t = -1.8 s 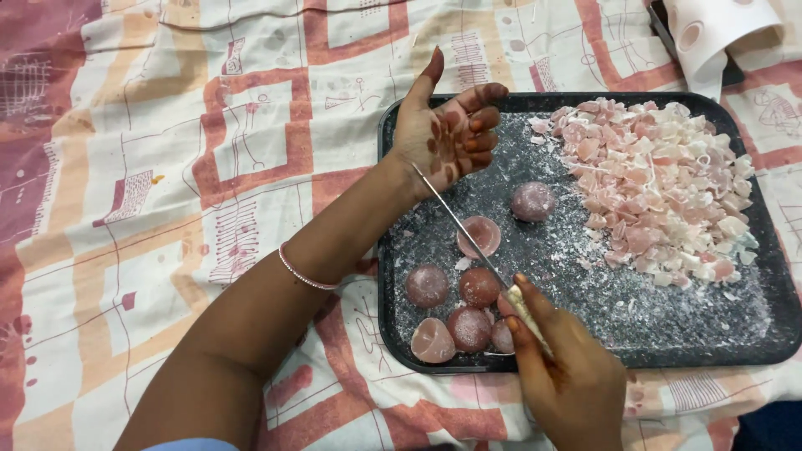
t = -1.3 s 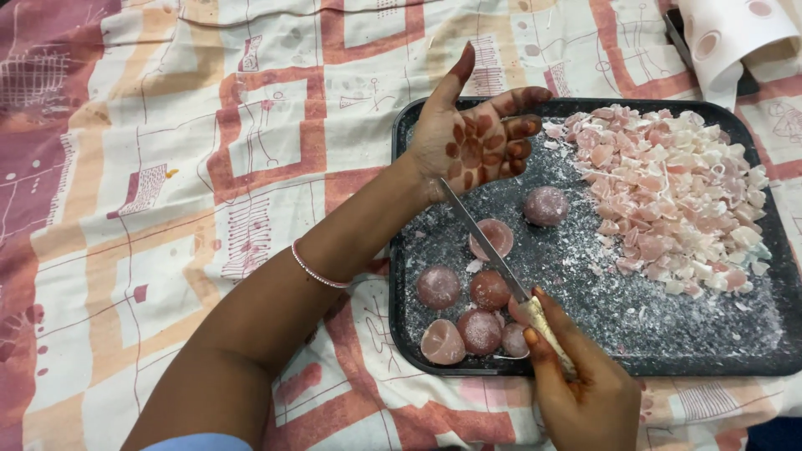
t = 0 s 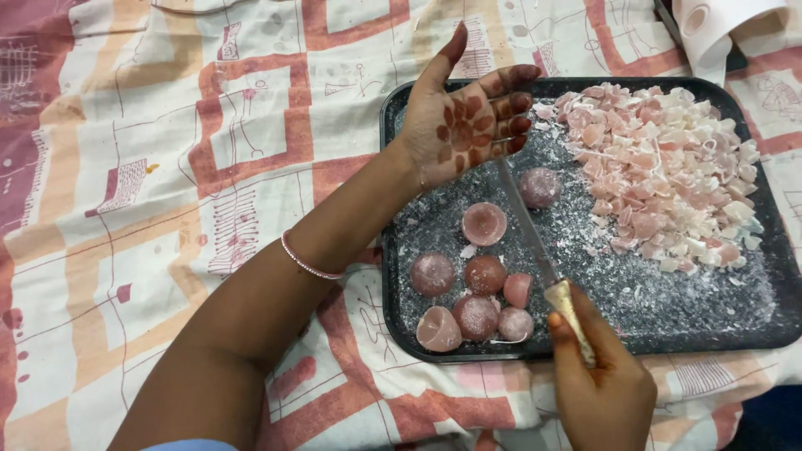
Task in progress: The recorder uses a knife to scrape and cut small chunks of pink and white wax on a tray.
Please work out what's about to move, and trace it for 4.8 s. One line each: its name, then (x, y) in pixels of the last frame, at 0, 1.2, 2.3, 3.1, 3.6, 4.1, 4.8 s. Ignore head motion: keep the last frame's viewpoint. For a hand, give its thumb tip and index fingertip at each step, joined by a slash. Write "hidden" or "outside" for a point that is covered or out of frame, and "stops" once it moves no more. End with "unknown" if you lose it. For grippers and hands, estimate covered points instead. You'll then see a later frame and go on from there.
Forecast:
knife with cream handle: (545, 266) (530, 255) (540, 256) (709, 252) (661, 221) (746, 181) (701, 165)
left hand: (456, 31)/(535, 77) (467, 28)/(564, 75) (468, 33)/(565, 76) (559, 199)/(561, 149) (540, 194)/(563, 139) (557, 183)/(547, 125) (574, 142)/(559, 99)
right hand: (548, 326)/(566, 293) (538, 318)/(560, 285) (547, 313)/(571, 279) (678, 316)/(687, 296) (667, 285)/(680, 265) (760, 287)/(765, 284) (691, 234)/(709, 210)

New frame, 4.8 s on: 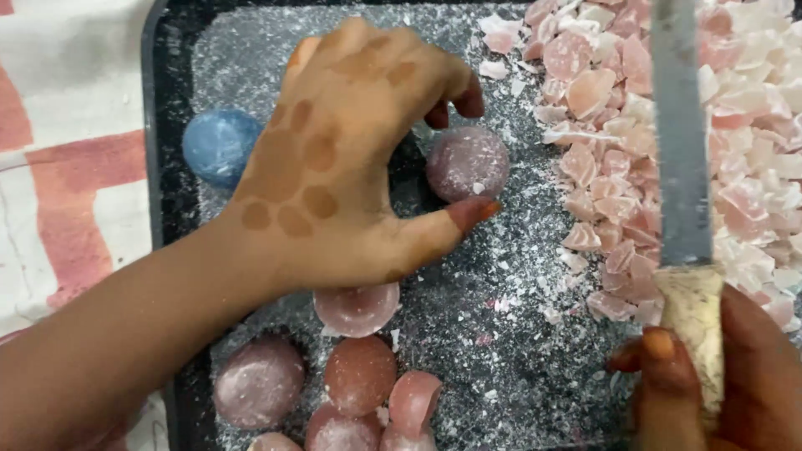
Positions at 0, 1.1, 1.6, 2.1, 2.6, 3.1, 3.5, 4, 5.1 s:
knife with cream handle: (684, 213) (759, 186) (670, 60) (650, 81) (666, 24) (570, 70) (481, 63) (591, 48) (561, 53)
left hand: (480, 205)/(462, 116) (443, 176)/(451, 152) (461, 242)/(494, 155) (470, 250)/(502, 137) (476, 252)/(497, 129) (470, 249)/(500, 126) (468, 246)/(501, 139) (488, 220)/(492, 135) (460, 179)/(496, 134)
right hand: (646, 323)/(680, 279) (689, 273)/(736, 247) (652, 163)/(688, 156) (641, 167)/(657, 172) (621, 146)/(628, 133) (560, 150)/(569, 134) (526, 162)/(536, 127) (546, 158)/(543, 155) (529, 170)/(526, 181)

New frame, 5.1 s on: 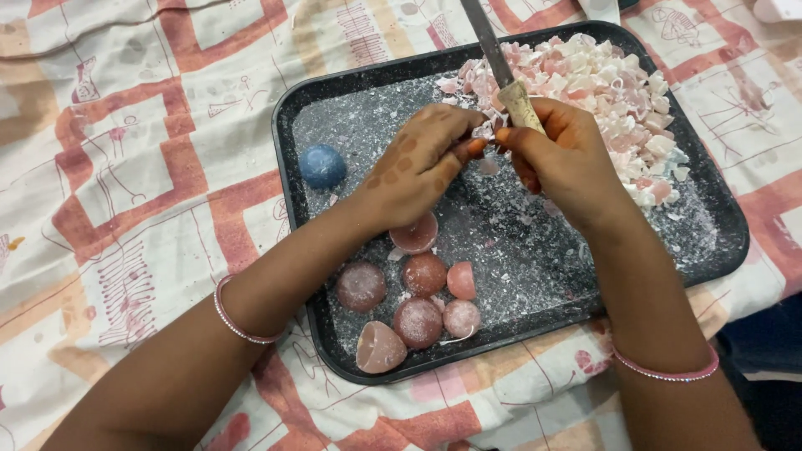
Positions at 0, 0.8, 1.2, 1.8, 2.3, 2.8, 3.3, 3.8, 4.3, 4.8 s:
knife with cream handle: (499, 69) (505, 78) (507, 73) (555, 57) (501, 78) (510, 72) (509, 72) (544, 57) (559, 57) (502, 78)
bunch of white wick strings: hidden hidden hidden hidden (485, 168) (495, 161) (493, 158) (502, 143) (508, 134) (488, 145)
left hand: (465, 146)/(478, 121) (488, 171)/(482, 137) (474, 167)/(466, 155) (474, 190)/(465, 167) (480, 187)/(478, 168) (492, 197)/(487, 130) (483, 190)/(485, 163) (485, 173)/(481, 150) (484, 176)/(475, 154) (486, 182)/(485, 150)
right hand: (502, 134)/(502, 141) (512, 136)/(516, 143) (507, 134)/(508, 141) (531, 127)/(529, 133) (507, 144)/(508, 150) (517, 144)/(509, 144) (513, 143)/(508, 145) (533, 125)/(530, 131) (532, 118)/(531, 126) (502, 137)/(498, 141)

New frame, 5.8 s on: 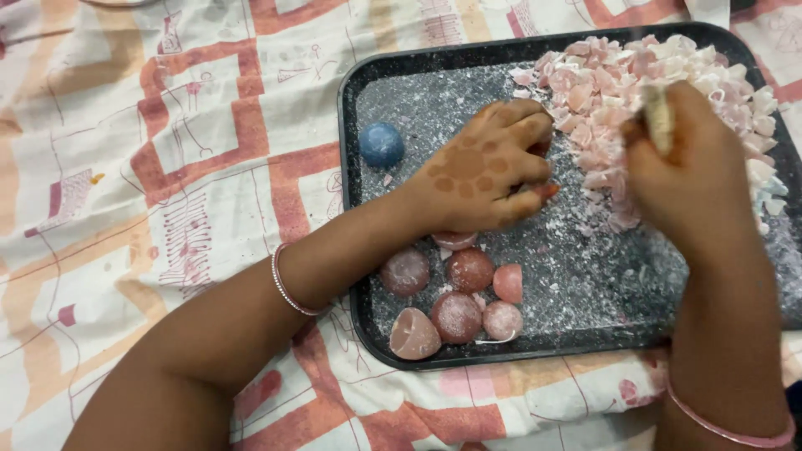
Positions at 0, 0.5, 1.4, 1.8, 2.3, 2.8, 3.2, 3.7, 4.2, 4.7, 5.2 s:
knife with cream handle: (652, 88) (634, 61) (715, 44) (569, 87) (562, 97) (737, 41) outside outside (569, 176) (556, 193) (550, 199)
bunch of white wick strings: (571, 159) (569, 170) (583, 160) (561, 155) (566, 132) (635, 118) (705, 104) outside stops
left hand: (551, 199)/(543, 176) (558, 192)/(548, 174) (549, 185)/(544, 169) (549, 170)/(542, 152) (539, 165)/(541, 149) (541, 172)/(539, 163) (547, 187)/(569, 153) (530, 151)/(522, 135) (511, 182)/(505, 124) stops
right hand: (621, 134)/(627, 127) (592, 133)/(600, 132) (645, 116)/(658, 115) (567, 159)/(564, 150) (567, 155)/(575, 144) (684, 109)/(700, 102) outside outside (572, 227)/(562, 231) (555, 244)/(543, 247) (554, 241)/(549, 256)

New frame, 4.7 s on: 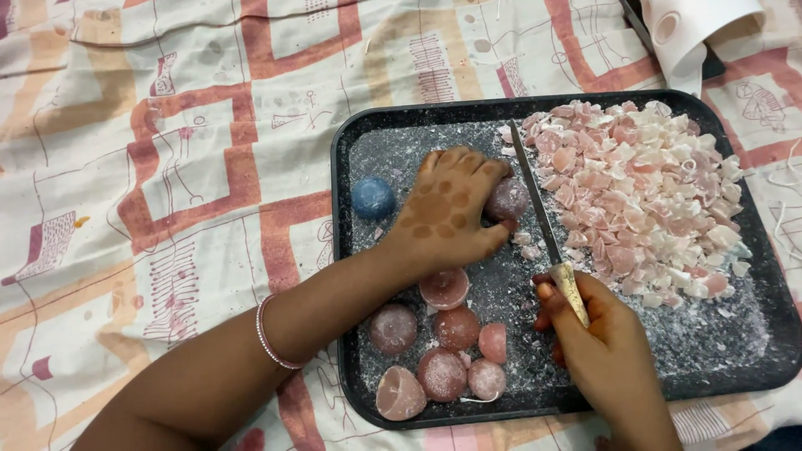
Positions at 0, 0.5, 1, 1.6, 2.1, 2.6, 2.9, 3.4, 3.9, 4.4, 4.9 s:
knife with cream handle: (549, 238) (543, 245) (649, 259) (587, 329) (588, 337) (584, 335) (588, 332) (583, 324) (578, 312) (599, 333) (697, 321)
mauve wax dome: (508, 199) (507, 198) (512, 194) (491, 175) (491, 180) (491, 185) (491, 185) (491, 185) (491, 185) (504, 185) (496, 185)
left hand: (508, 230)/(502, 169) (509, 229)/(497, 169) (512, 226)/(503, 171) (499, 204)/(479, 146) (530, 258)/(544, 221) (533, 279)/(545, 238) (534, 278)/(544, 232) (534, 281)/(542, 226) (531, 263)/(536, 228) (528, 208)/(521, 199) (526, 209)/(517, 199)
right hand: (547, 291)/(534, 290) (546, 289)/(540, 300) (629, 318)/(639, 329) (603, 400)/(616, 367) (592, 389)/(612, 372) (593, 389)/(621, 401) (592, 381)/(627, 390) (586, 373)/(616, 378) (590, 365)/(614, 366) (612, 380)/(633, 376) (702, 376)/(703, 375)

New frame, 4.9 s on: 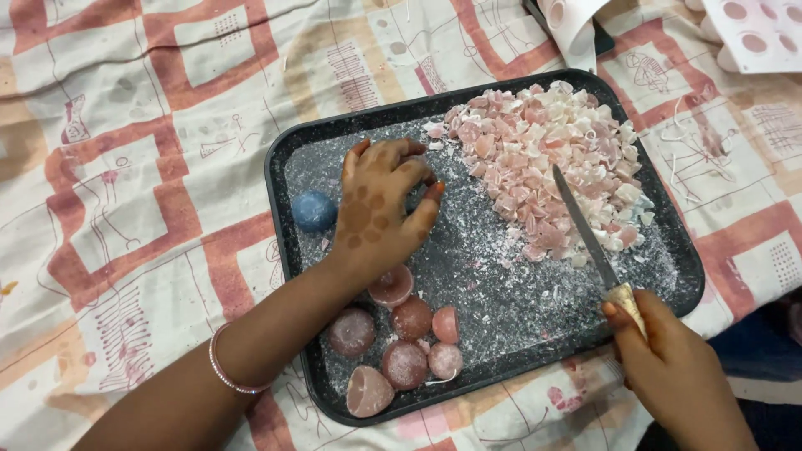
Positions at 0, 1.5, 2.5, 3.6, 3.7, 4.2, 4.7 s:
knife with cream handle: (603, 266) (621, 271) (472, 225) (478, 212) (478, 209) (475, 214) (471, 213)
mauve wax dome: (411, 173) hidden (445, 196) (438, 183) (442, 178) (439, 182) (445, 191)
left hand: (437, 191)/(430, 183) (446, 222)/(434, 180) (450, 226)/(430, 172) (433, 199)/(425, 163) (438, 202)/(423, 162) (436, 203)/(419, 171) (435, 198)/(437, 166)
right hand: (611, 311)/(615, 311) (623, 316)/(619, 327) (477, 273)/(489, 266) (479, 259)/(496, 238) (479, 259)/(495, 239) (480, 260)/(494, 242) (476, 261)/(489, 247)

